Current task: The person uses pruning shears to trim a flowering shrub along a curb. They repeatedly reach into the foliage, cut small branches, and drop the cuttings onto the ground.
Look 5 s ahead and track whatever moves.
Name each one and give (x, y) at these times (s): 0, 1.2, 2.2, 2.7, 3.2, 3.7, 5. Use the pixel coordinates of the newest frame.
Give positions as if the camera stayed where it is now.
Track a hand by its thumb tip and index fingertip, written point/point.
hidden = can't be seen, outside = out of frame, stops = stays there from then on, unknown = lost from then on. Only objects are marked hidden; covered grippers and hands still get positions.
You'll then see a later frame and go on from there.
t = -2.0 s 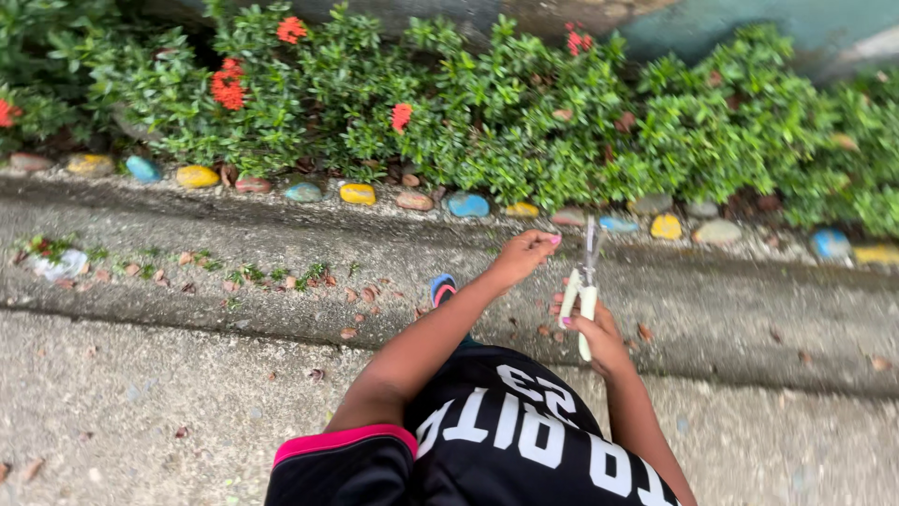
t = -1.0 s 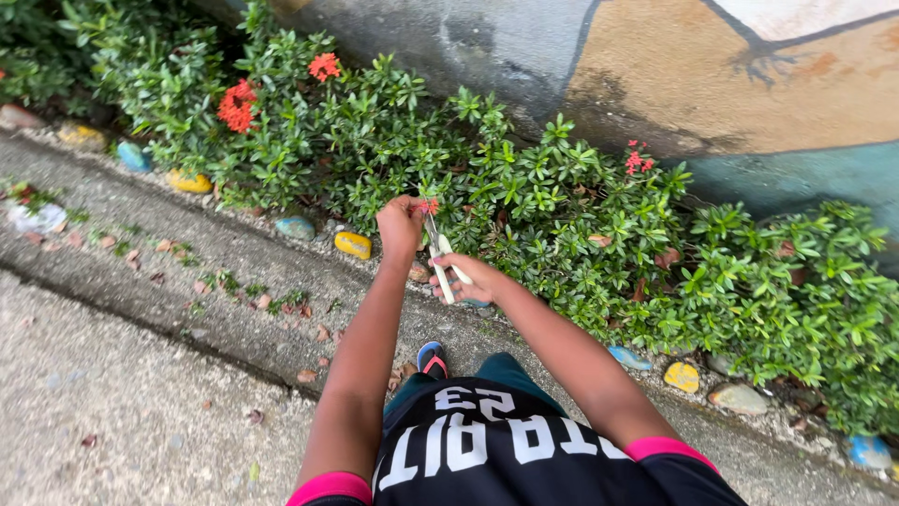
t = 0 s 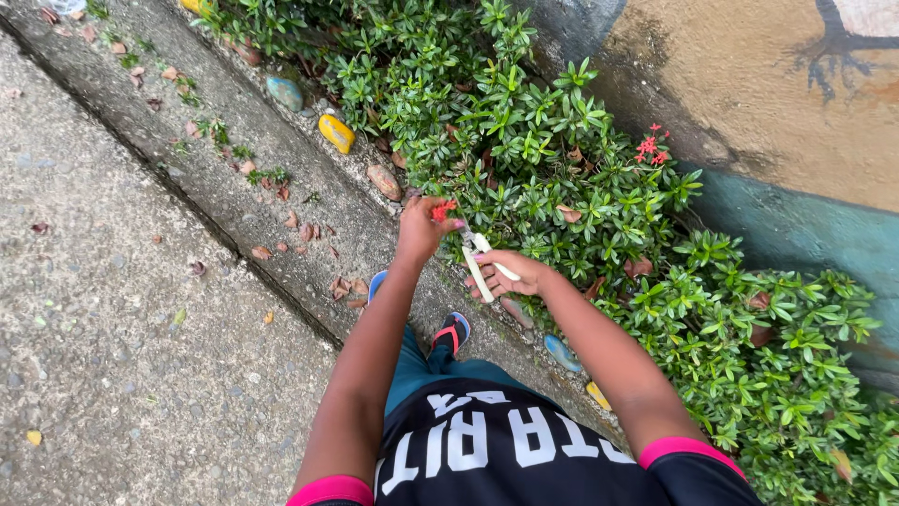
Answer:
white-handled pruning shears: (476, 250) (462, 256) (428, 268) (504, 312) (448, 291) (439, 289) (394, 255)
small red flower cluster: (442, 211) (413, 220) (390, 229) hidden hidden hidden hidden
green leafy sprig: hidden hidden hidden hidden (415, 256) (414, 250) (384, 241)
left hand: (458, 222)/(437, 204) (418, 222)/(415, 217) (390, 233)/(389, 226) (377, 250)/(357, 227) (403, 256)/(398, 252) (395, 244)/(392, 245) (350, 234)/(352, 234)
right hand: (477, 256)/(465, 266) (457, 276)/(464, 278) (423, 285)/(427, 288) (512, 332)/(492, 321) (446, 305)/(451, 321) (436, 308)/(442, 309) (391, 266)/(388, 268)

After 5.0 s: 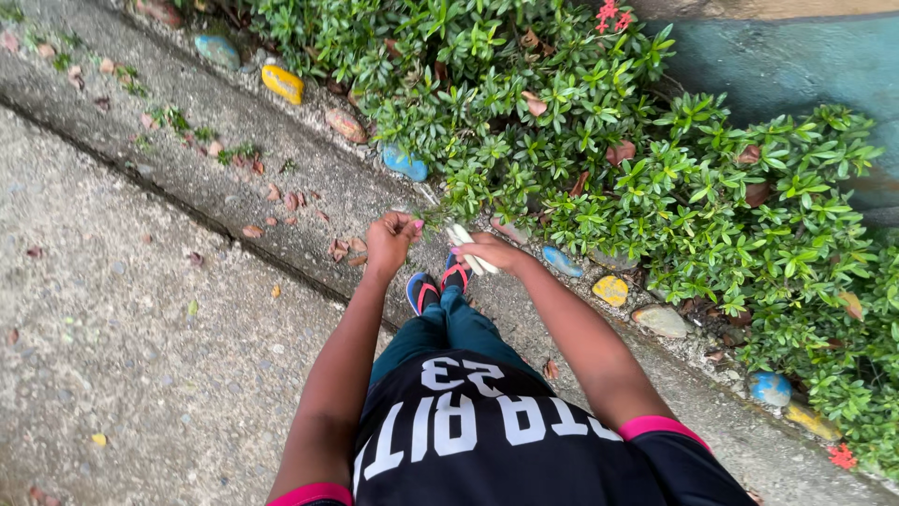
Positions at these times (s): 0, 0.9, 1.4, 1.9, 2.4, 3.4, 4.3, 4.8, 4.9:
white-handled pruning shears: (459, 236) (503, 214) (515, 252) (467, 192) (427, 184) (421, 172) (464, 205) (492, 175) (490, 182)
green leafy sprig: (434, 219) hidden hidden (336, 216) stops
green leafy sprig: hidden hidden hidden hidden (369, 134) (345, 145) (354, 153) hidden hidden
left hand: (414, 222)/(415, 220) (406, 222)/(401, 216) (407, 217)/(403, 214) (408, 217)/(405, 214) (375, 137)/(352, 120) (357, 151)/(352, 151) (363, 162)/(348, 158) (441, 150)/(435, 148) (451, 149)/(445, 148)
right hand: (459, 249)/(454, 250) (499, 229)/(510, 231) (515, 268)/(516, 265) (468, 213)/(477, 216) (423, 197)/(426, 203) (420, 188)/(422, 192) (463, 219)/(458, 212) (489, 192)/(494, 189) (490, 201)/(497, 203)

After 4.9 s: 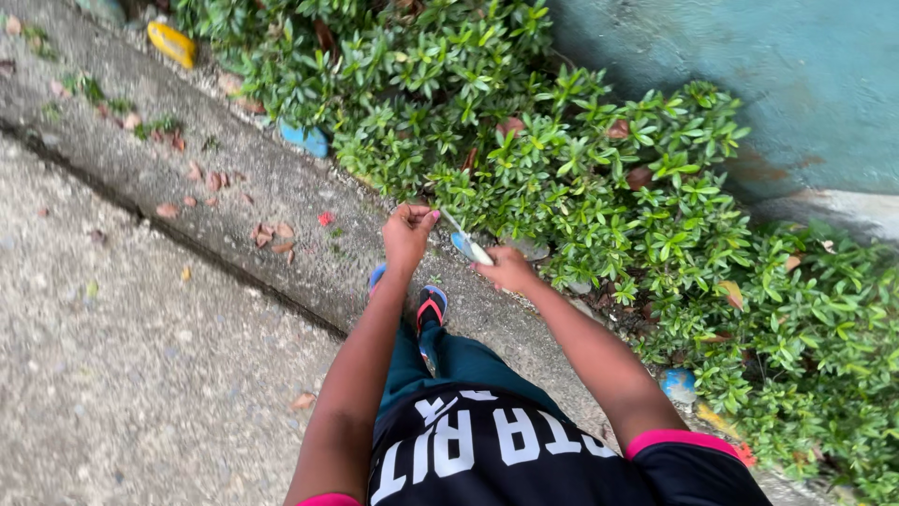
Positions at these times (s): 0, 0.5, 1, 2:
white-handled pruning shears: (472, 246) (622, 247) (555, 278) (703, 378)
left hand: (433, 216)/(426, 214) (510, 198)/(511, 161) (573, 184)/(573, 176) (624, 241)/(626, 236)
right hand: (472, 268)/(479, 265) (620, 282)/(659, 244) (555, 305)/(574, 276) (671, 384)/(716, 400)

